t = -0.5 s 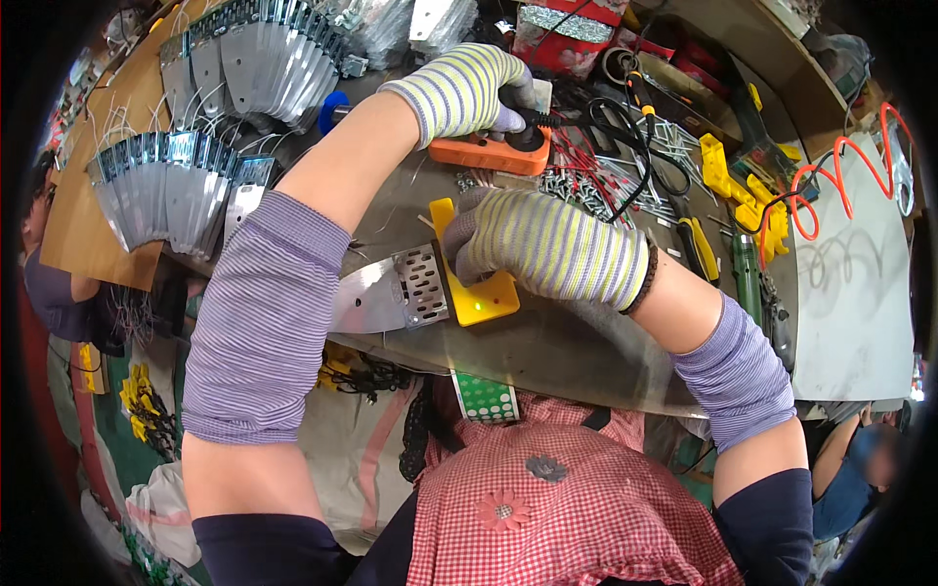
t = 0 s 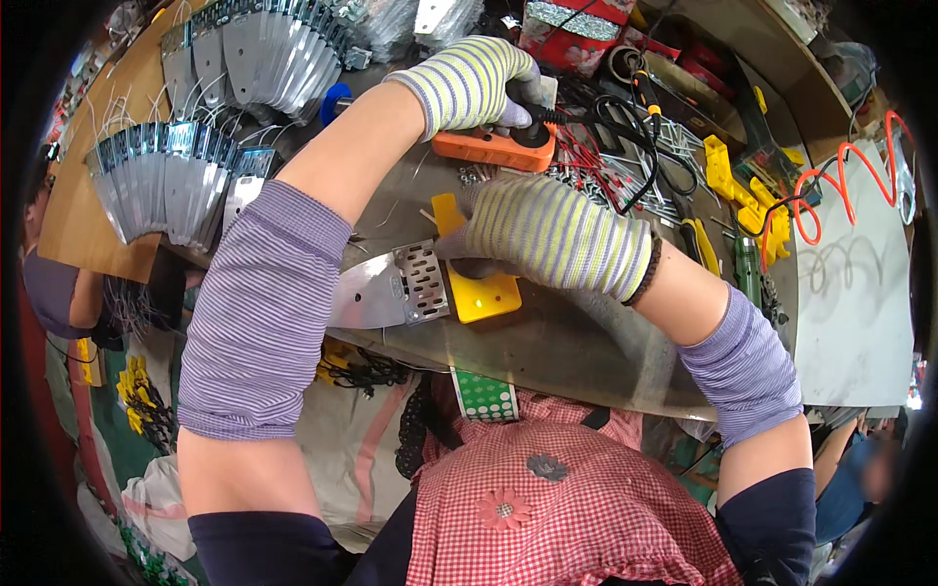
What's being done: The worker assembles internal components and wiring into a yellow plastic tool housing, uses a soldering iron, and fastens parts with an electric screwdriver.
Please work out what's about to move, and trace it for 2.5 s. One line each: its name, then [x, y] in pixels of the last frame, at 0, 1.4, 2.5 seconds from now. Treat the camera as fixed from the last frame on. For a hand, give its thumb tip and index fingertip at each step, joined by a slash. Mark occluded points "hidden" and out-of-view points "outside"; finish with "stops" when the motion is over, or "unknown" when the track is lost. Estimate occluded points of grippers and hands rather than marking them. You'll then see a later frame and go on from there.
left hand: [515, 112]/[530, 89] [502, 411]/[502, 389] [425, 325]/[417, 240]
right hand: [487, 271]/[470, 257] [514, 407]/[518, 394] [519, 302]/[523, 286]

